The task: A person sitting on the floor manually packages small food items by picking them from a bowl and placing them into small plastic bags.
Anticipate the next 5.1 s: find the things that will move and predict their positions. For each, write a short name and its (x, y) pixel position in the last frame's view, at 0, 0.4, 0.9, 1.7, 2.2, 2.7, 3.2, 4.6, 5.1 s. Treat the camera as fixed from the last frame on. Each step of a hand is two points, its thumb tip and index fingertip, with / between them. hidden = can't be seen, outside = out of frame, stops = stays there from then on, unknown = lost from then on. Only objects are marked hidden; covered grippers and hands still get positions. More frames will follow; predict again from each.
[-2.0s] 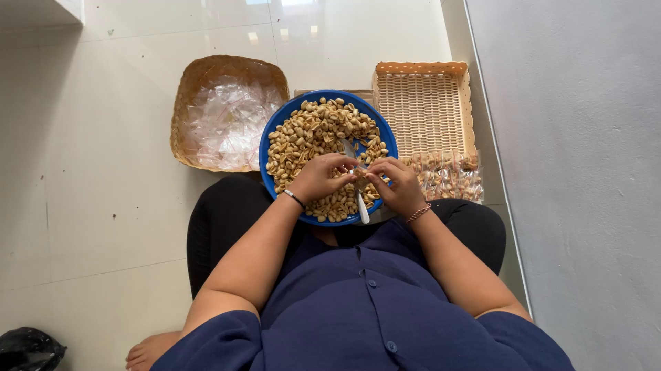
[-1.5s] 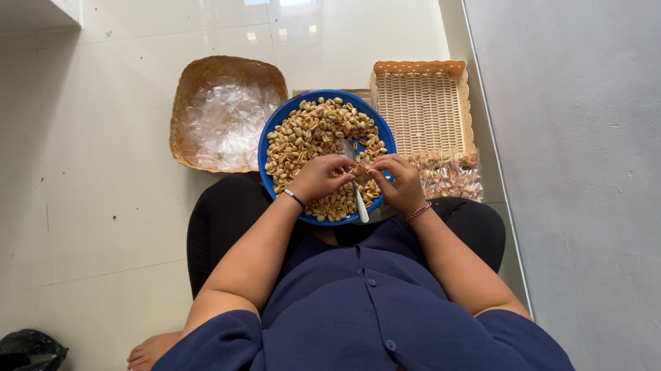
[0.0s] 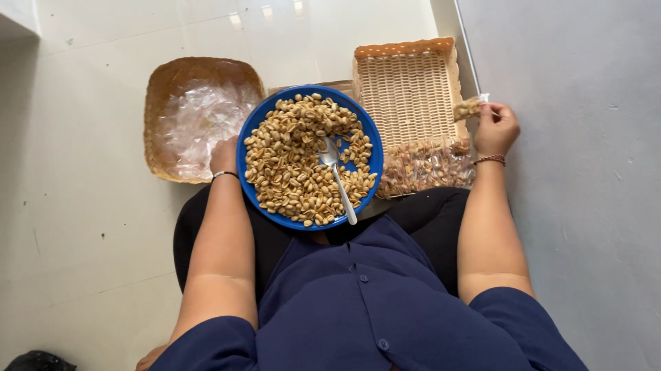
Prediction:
small plastic bag of peanuts: (469, 108) (462, 118) (406, 129) (402, 144) hidden hidden hidden hidden hidden
small clear plastic bag: hidden hidden (215, 129) (214, 125) (326, 146) (342, 150) (341, 147) (342, 147) (343, 151)
left hand: (241, 141)/(240, 138) (230, 146)/(233, 138) (223, 136)/(224, 130) (225, 121)/(219, 114) (317, 143)/(320, 134) (342, 153)/(330, 151) (341, 152)/(339, 153) (340, 153)/(340, 156) (340, 156)/(335, 160)
right hand: (486, 105)/(486, 106) (475, 114)/(477, 115) (415, 122)/(419, 123) (406, 135)/(411, 133) (346, 147)/(338, 128) (351, 149)/(351, 148) (340, 159)/(346, 156) (347, 152)/(345, 157) (350, 151)/(354, 148)

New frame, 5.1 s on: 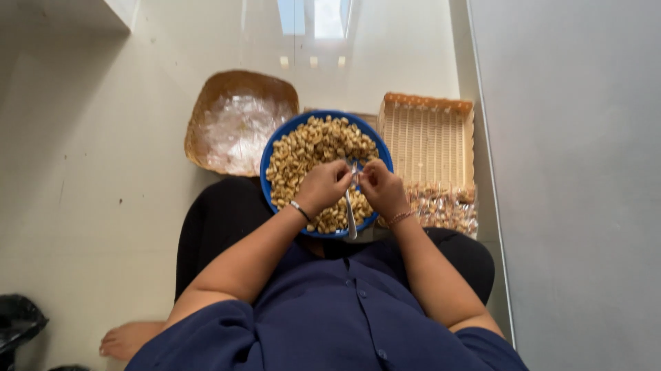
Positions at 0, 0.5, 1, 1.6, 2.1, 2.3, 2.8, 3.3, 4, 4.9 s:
metal spoon: (349, 204) (349, 204) (349, 204) (343, 201) (370, 181) (379, 175) (359, 187) (396, 170) (368, 173) (380, 174)
small clear plastic bag: (355, 174) (343, 174) (340, 182) (319, 163) (317, 166) (320, 170) (319, 169) (325, 167) (343, 178) (341, 176)
left hand: (352, 177)/(346, 180) (349, 181)/(342, 169) (350, 204)/(355, 188) (338, 175)/(332, 161) (336, 171)/(329, 165) (338, 172)/(330, 171) (338, 169)/(328, 169) (336, 161)/(325, 163) (342, 181)/(346, 171) (352, 183)/(345, 174)
right hand: (361, 176)/(366, 173) (355, 183)/(354, 182) (345, 188)/(342, 189) (343, 243)/(344, 217) (385, 187)/(386, 186) (417, 169)/(405, 170) (393, 172)/(382, 178) (463, 161)/(443, 166) (376, 176)/(386, 165) (396, 174)/(391, 174)

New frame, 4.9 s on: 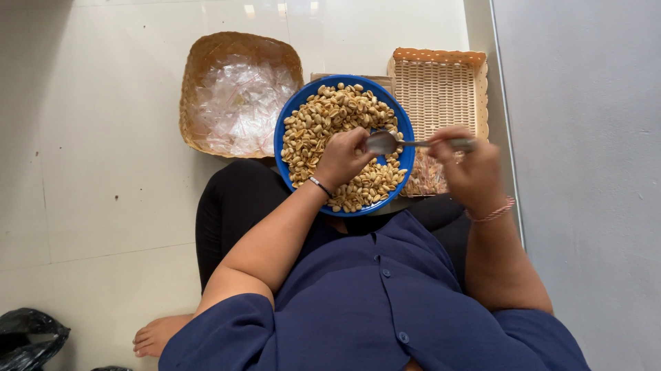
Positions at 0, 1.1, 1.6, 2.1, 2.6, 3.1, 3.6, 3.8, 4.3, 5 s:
metal spoon: (416, 143) (428, 135) (408, 134) (393, 138) (387, 142) (400, 139) (386, 149) (393, 144) (391, 148) (410, 133)
small clear plastic bag: (362, 147) (348, 134) (359, 144) (362, 147) (360, 148) (358, 144) (356, 145) (356, 142) (356, 143) (357, 138)
left hand: (375, 154)/(367, 145) (360, 136)/(346, 123) (363, 148)/(358, 135) (365, 152)/(363, 136) (369, 150)/(366, 136) (368, 152)/(364, 134) (368, 150)/(366, 132) (369, 146)/(364, 129) (367, 146)/(367, 129) (366, 144)/(359, 126)
right hand: (434, 142)/(427, 143) (466, 127)/(456, 127) (433, 122)/(424, 124) (407, 132)/(400, 132) (395, 140)/(394, 137) (415, 136)/(409, 135) (396, 147)/(390, 146) (405, 147)/(401, 145) (404, 150)/(401, 149) (430, 129)/(423, 131)

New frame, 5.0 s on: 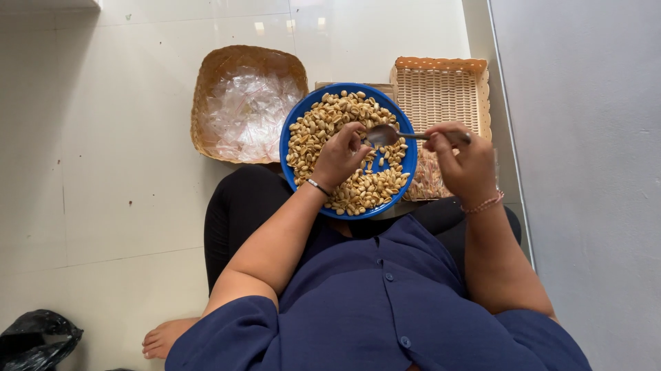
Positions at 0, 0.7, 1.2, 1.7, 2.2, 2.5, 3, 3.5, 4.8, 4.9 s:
metal spoon: (413, 136) (402, 151) (410, 135) (395, 140) (385, 146) (391, 144) (394, 143) (382, 172) (375, 179) (375, 179)
small clear plastic bag: (362, 142) (348, 143) (357, 147) (358, 148) (358, 149) (357, 150) (356, 146) (346, 143) stops
left hand: (370, 148)/(363, 130) (356, 142)/(349, 110) (360, 149)/(362, 112) (364, 153)/(368, 114) (363, 156)/(365, 110) (358, 164)/(366, 116) (366, 157)/(366, 113) (364, 146)/(353, 106) stops
right hand: (433, 132)/(425, 134) (432, 141)/(425, 142) (438, 124)/(430, 125) (410, 134)/(401, 135) (394, 144)/(390, 142) (402, 142)/(398, 139) (407, 144)/(402, 142) (390, 188)/(390, 182) outside/(498, 363) (483, 356)/(482, 349)

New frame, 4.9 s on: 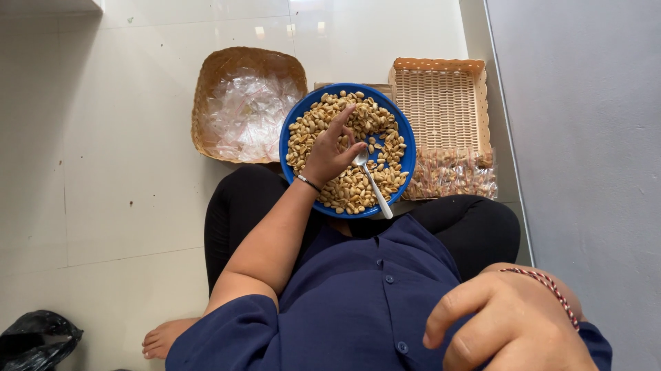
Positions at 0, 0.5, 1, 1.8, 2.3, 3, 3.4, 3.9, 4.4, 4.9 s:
small clear plastic bag: (345, 143) (347, 145) (346, 146) (365, 144) (369, 148) (367, 141) (369, 141) (364, 148) (362, 147) (369, 150)
left hand: (365, 146)/(351, 104) (367, 150)/(355, 106) (362, 151)/(358, 108) (376, 154)/(374, 103) (376, 167)/(376, 134) (374, 146)/(374, 137) (370, 146)/(372, 139) (362, 145)/(367, 143) (365, 157)/(365, 136) (380, 165)/(373, 134)
right hand: (482, 353)/(482, 347) outside (525, 364)/outside (365, 155)/(364, 148) (382, 148)/(379, 149) (379, 147)/(379, 139) (375, 149)/(376, 121) (375, 148)/(372, 132) (375, 149)/(376, 152) (374, 150)/(376, 146)

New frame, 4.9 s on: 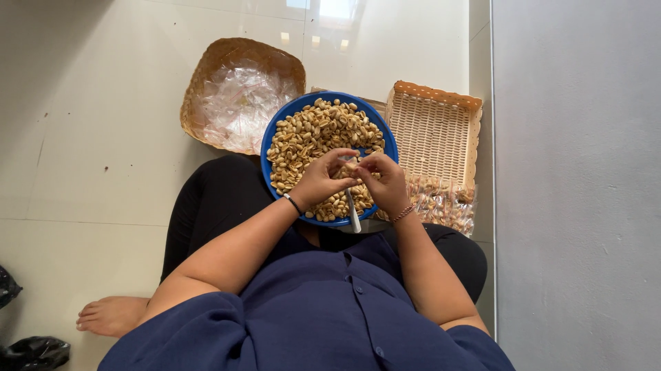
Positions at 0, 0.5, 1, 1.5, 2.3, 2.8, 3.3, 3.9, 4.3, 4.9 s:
left hand: (356, 185)/(356, 153) (352, 176)/(353, 161) (352, 169)/(351, 163) (351, 169)/(352, 164) (351, 171)/(352, 166) (349, 177)/(351, 164) (345, 174)/(349, 157) (346, 172)/(346, 173) (353, 171)/(353, 165) (345, 173)/(350, 167)

